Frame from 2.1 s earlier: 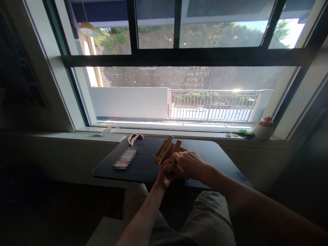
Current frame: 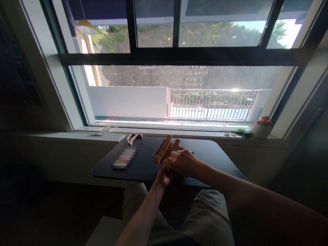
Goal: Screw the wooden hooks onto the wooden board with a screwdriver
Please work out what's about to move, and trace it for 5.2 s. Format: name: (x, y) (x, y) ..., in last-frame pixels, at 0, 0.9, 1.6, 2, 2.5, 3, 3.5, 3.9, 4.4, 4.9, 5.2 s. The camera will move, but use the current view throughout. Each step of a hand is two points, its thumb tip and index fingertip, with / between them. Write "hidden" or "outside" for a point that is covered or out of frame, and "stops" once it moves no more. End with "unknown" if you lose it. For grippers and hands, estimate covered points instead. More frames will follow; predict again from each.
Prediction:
wooden board with two hooks: (170, 150) (184, 165) (183, 161) (183, 163) (182, 163) (183, 165) stops
black-handled screwdriver: hidden (190, 151) (186, 164) (187, 163) (186, 163) (192, 154) (194, 156) (192, 155) stops
left hand: (168, 158)/(170, 160) (176, 153)/(178, 155) (174, 164)/(173, 159) (175, 162)/(175, 159) (174, 163)/(174, 161) (173, 161)/(170, 158) stops
right hand: (172, 163)/(173, 164) (184, 153)/(182, 151) (185, 165)/(183, 161) (186, 164)/(183, 160) (185, 164)/(183, 160) (190, 155)/(192, 150) (191, 157)/(194, 151) (190, 156)/(192, 151) (188, 154)/(188, 153) (189, 156)/(190, 153) (189, 157)/(189, 155)

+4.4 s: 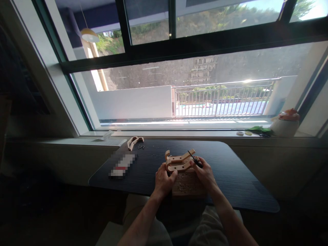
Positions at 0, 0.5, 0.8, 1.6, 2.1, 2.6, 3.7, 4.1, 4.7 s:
wooden board with two hooks: (186, 175) (187, 176) (186, 176) (186, 178) (187, 178) (187, 177) (189, 179) (188, 183) (187, 184)
black-handled screwdriver: (196, 161) (195, 163) (195, 162) (190, 157) (179, 161) (172, 158) (176, 159) (177, 160) hidden
left hand: (174, 171)/(171, 168) (175, 171)/(172, 168) (174, 171)/(172, 168) (172, 171)/(171, 168) (171, 171)/(170, 168) (171, 173)/(170, 169) (179, 169)/(177, 164) (180, 175)/(183, 167) (180, 175)/(179, 168)
right hand: (191, 162)/(192, 160) (192, 163)/(194, 160) (192, 166)/(193, 163) (188, 159)/(188, 160) (176, 160)/(178, 161) (168, 157)/(170, 155) (175, 155)/(175, 155) (180, 163)/(177, 164) (174, 171)/(172, 171)

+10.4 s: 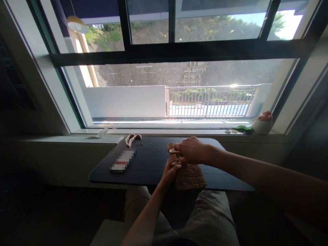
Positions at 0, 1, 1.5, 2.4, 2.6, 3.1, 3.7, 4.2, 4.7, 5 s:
right hand: (179, 159)/(178, 153) (183, 158)/(179, 156) (181, 156)/(181, 154) (180, 158)/(177, 153) (180, 154)/(183, 151) (182, 158)/(180, 160) (182, 160)/(179, 153) (182, 157)/(181, 155) (182, 158)/(179, 159) (182, 155)/(184, 156)

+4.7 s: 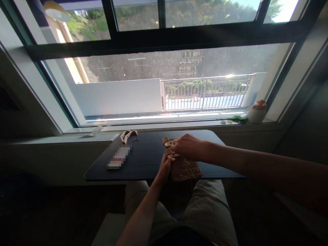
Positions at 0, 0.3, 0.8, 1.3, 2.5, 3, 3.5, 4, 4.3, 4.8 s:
black-handled screwdriver: (176, 152) (177, 153) (191, 156) (200, 147) (200, 153) (201, 151) (197, 152) (199, 156) (200, 158) (196, 155)
right hand: (177, 152)/(174, 152) (177, 148)/(179, 149) (191, 156)/(187, 152) (199, 149)/(199, 145) (201, 154)/(200, 148) (201, 151)/(199, 145) (199, 152)/(196, 144) (200, 155)/(198, 147) (201, 156)/(199, 146) (198, 156)/(191, 152)

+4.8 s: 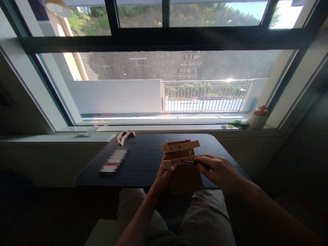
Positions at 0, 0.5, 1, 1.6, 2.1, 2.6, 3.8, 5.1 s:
black-handled screwdriver: (198, 163) (189, 163) (190, 158) (191, 154) (177, 156) (174, 160) hidden hidden
right hand: (200, 164)/(193, 160) (193, 161)/(193, 165) (190, 160)/(189, 157) (190, 154)/(193, 154) (180, 158)/(175, 156) (177, 158)/(175, 159) (173, 156)/(173, 151) (174, 158)/(171, 154)

